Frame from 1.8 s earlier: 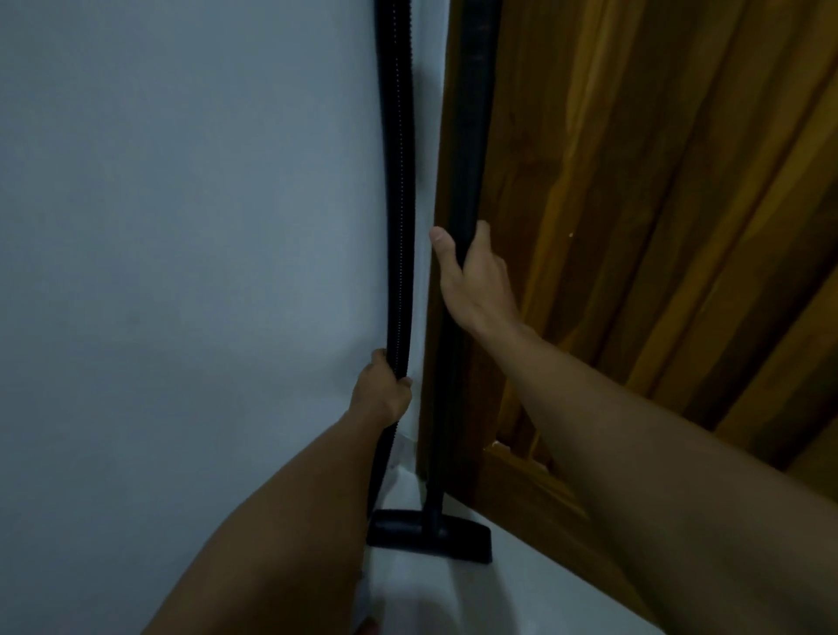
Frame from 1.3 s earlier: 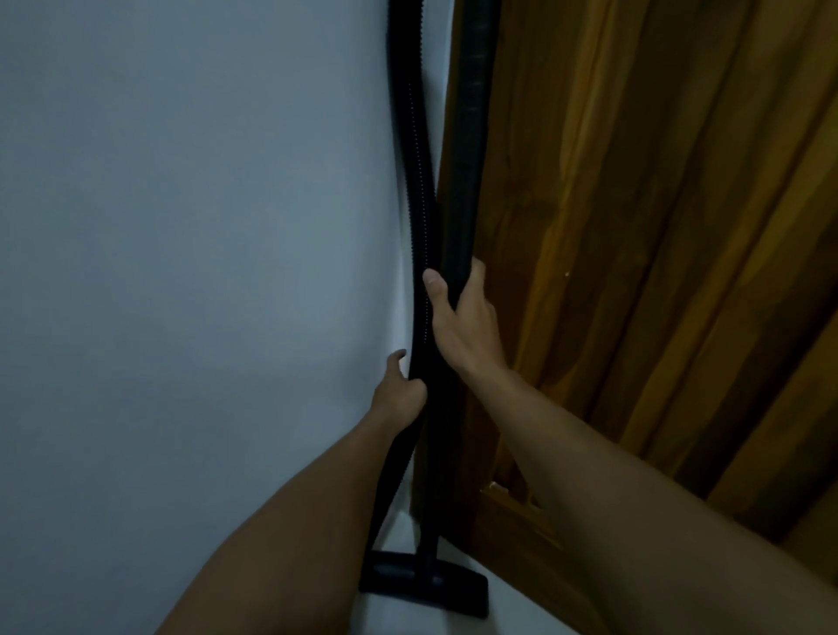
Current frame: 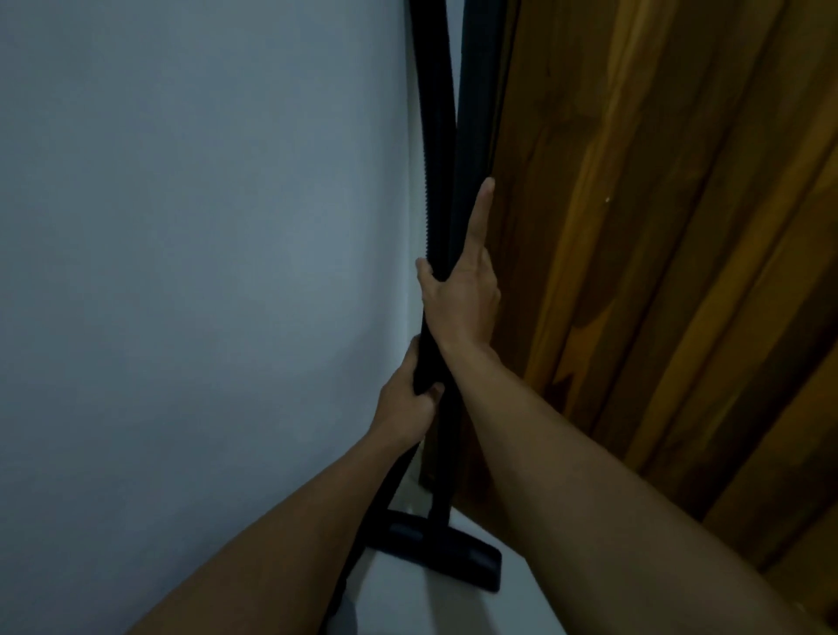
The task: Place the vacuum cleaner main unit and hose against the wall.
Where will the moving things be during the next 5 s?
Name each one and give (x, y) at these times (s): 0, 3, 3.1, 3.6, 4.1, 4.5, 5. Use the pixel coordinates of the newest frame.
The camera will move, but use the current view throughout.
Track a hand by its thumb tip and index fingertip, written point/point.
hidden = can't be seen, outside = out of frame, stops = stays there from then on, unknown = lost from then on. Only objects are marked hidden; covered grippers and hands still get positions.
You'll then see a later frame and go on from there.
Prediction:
black ribbed vacuum hose: (439, 196) (421, 394) (427, 380) (431, 314) outside outside hidden
black vacuum wand with floor nozzle: (462, 262) (449, 355) (455, 346) (457, 280) outside outside hidden
left hand: (439, 376)/(419, 330) outside/(255, 607) outside/(258, 606) (261, 587)/(265, 546) (237, 484)/(245, 452) unknown
right hand: (424, 256)/(497, 190) (423, 268)/(457, 223) (422, 268)/(460, 206) (423, 227)/(486, 125) outside unknown

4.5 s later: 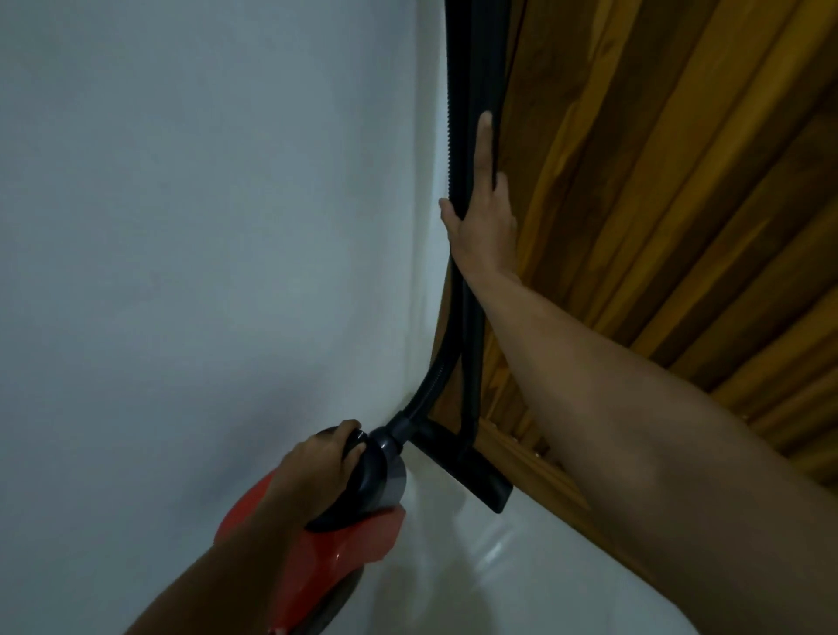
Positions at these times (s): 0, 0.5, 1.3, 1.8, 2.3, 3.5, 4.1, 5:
red and black vacuum cleaner body: (327, 530) (284, 594) outside outside hidden outside outside outside
black ribbed vacuum hose: (458, 196) (521, 137) hidden hidden hidden hidden hidden hidden
black vacuum wand with floor nozzle: (481, 229) (546, 214) hidden hidden hidden hidden hidden hidden
left hand: (360, 440)/(358, 424) (336, 483)/(343, 457) outside unknown
right hand: (448, 194)/(498, 121) (501, 159)/(607, 8) unknown

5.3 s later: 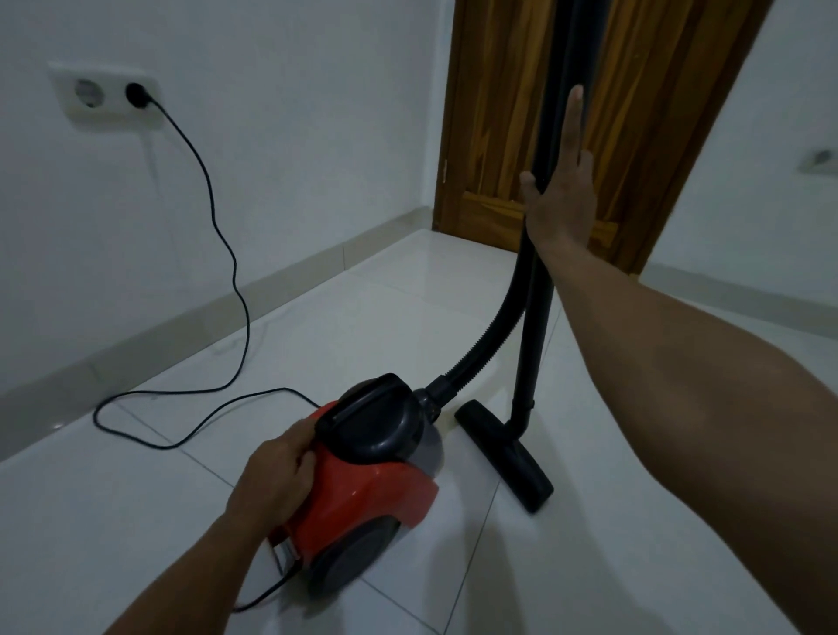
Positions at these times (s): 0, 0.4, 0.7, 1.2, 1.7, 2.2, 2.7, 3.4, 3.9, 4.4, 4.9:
black ribbed vacuum hose: (545, 157) (549, 152) (546, 157) (546, 163) (558, 159) (572, 145) (586, 142) (605, 83) outside outside outside
black vacuum wand with floor nozzle: (554, 216) (555, 213) (553, 209) (553, 213) (563, 219) (574, 210) (595, 213) (630, 160) outside outside outside
left hand: (306, 451)/(327, 413) (289, 471)/(312, 418) (294, 467)/(313, 422) (302, 473)/(314, 420) (304, 465)/(313, 422) (415, 377)/(404, 370) (501, 362)/(498, 342) (550, 262)/(545, 246) (636, 53)/(619, 59) outside outside
right hand: (533, 171)/(585, 99) (537, 171)/(591, 98) (533, 173)/(584, 100) (534, 173)/(586, 105) (547, 174)/(604, 101) (546, 171)/(614, 98) (563, 164)/(634, 104) (636, 88)/(678, 64) outside outside outside

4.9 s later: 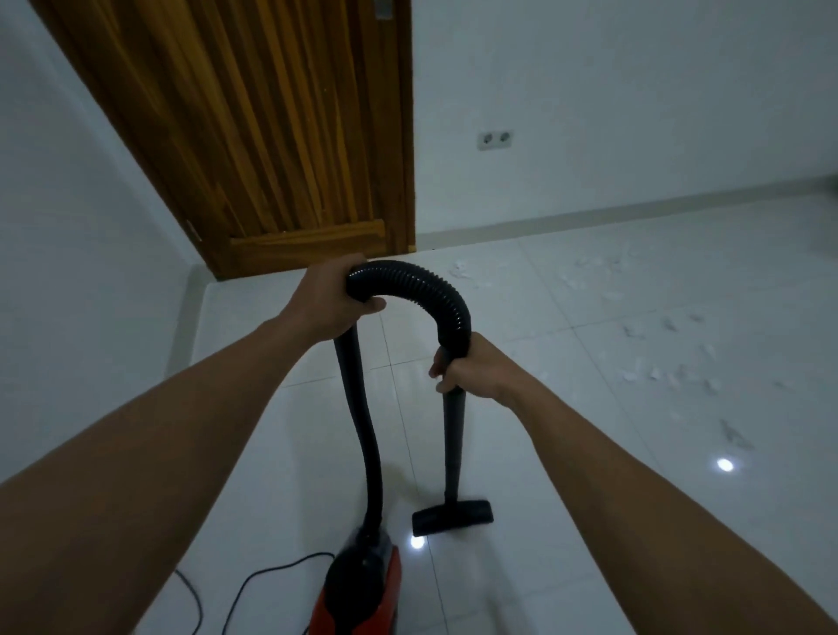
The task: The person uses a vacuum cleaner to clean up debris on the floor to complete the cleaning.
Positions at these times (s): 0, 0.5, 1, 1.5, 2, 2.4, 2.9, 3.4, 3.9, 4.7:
black ribbed vacuum hose: (360, 281) (349, 305) (407, 372) (442, 402) (407, 494) (388, 545) outside outside outside outside
black vacuum wand with floor nozzle: (453, 432) (462, 457) (558, 512) (573, 488) (593, 568) outside (604, 620) (557, 570) (581, 586) outside
left hand: (383, 303)/(382, 276) (368, 329)/(361, 314) (439, 403)/(422, 389) (482, 438)/(455, 420) (423, 535)/(418, 514) (427, 514)/(450, 546) outside (497, 580)/(502, 610) outside outside
right hand: (440, 387)/(437, 373) (454, 395)/(449, 364) (534, 448)/(513, 420) (562, 458)/(549, 435) (531, 485)/(528, 469) (529, 525)/(526, 509) (549, 603)/(546, 599) (541, 630)/(556, 608) outside outside

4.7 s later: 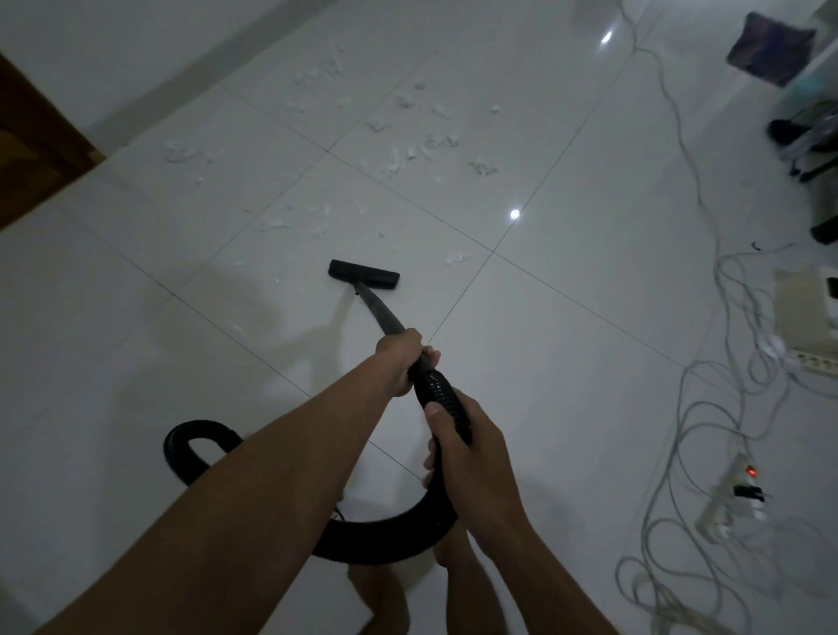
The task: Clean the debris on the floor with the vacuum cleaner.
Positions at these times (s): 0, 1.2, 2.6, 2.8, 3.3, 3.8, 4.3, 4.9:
black ribbed vacuum hose: (386, 539) (411, 558) (385, 580) (390, 580) (417, 567) (476, 557) (478, 546) (388, 513)
black vacuum wand with floor nozzle: (388, 321) (407, 312) (393, 320) (397, 319) (401, 312) (413, 314) (396, 316) (312, 300)
left hand: (421, 341)/(425, 347) (440, 349)/(444, 343) (425, 366)/(398, 344) (436, 368)/(405, 341) (437, 365)/(406, 338) (463, 354)/(432, 341) (447, 346)/(428, 337) (370, 321)/(357, 317)
right hand: (431, 407)/(428, 389) (455, 398)/(465, 357) (418, 430)/(431, 389) (425, 430)/(440, 387) (437, 419)/(442, 386) (487, 408)/(483, 372) (482, 389)/(471, 358) (383, 359)/(380, 327)

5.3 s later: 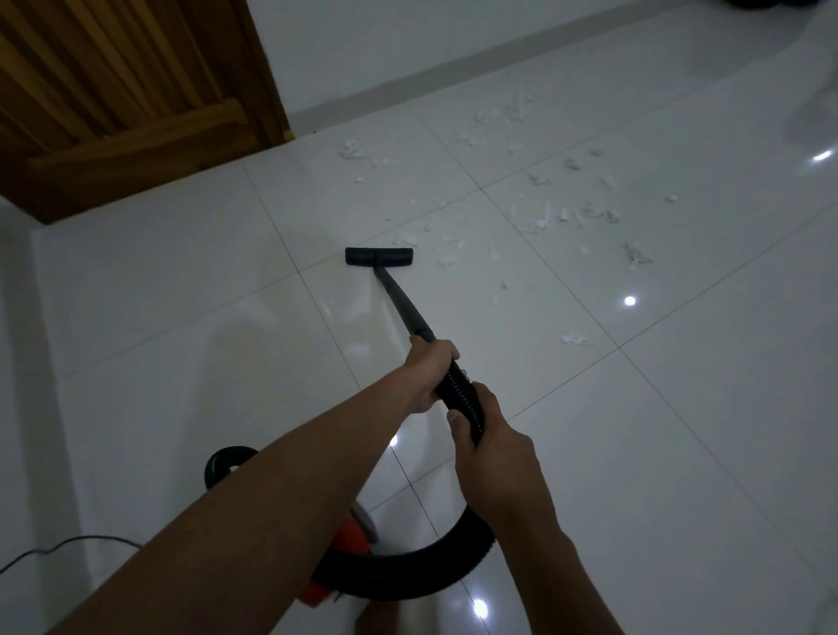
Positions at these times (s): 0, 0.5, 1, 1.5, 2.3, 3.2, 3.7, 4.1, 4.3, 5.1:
black ribbed vacuum hose: (399, 575) (397, 487) (430, 395) (419, 311) (386, 215) (357, 172) (340, 161) (361, 156) (360, 147) (394, 121)
black vacuum wand with floor nozzle: (407, 312) (403, 257) (415, 206) (388, 160) (379, 99) (360, 73) (365, 64) (365, 59) (368, 55) (398, 32)
left hand: (455, 359)/(439, 344) (446, 301)/(436, 296) (452, 244)/(442, 245) (425, 201)/(413, 202) (406, 139)/(400, 144) (384, 117)/(383, 121) (390, 113)/(387, 111) (394, 110)/(387, 113) (395, 103)/(386, 107) (422, 76)/(423, 76)
right hand: (456, 408)/(469, 374) (443, 333)/(455, 306) (458, 264)/(468, 242) (425, 209)/(437, 188) (396, 145)/(413, 122) (370, 105)/(380, 106) (362, 116)/(390, 103) (381, 99)/(398, 89) (384, 94)/(400, 82) (415, 69)/(429, 54)

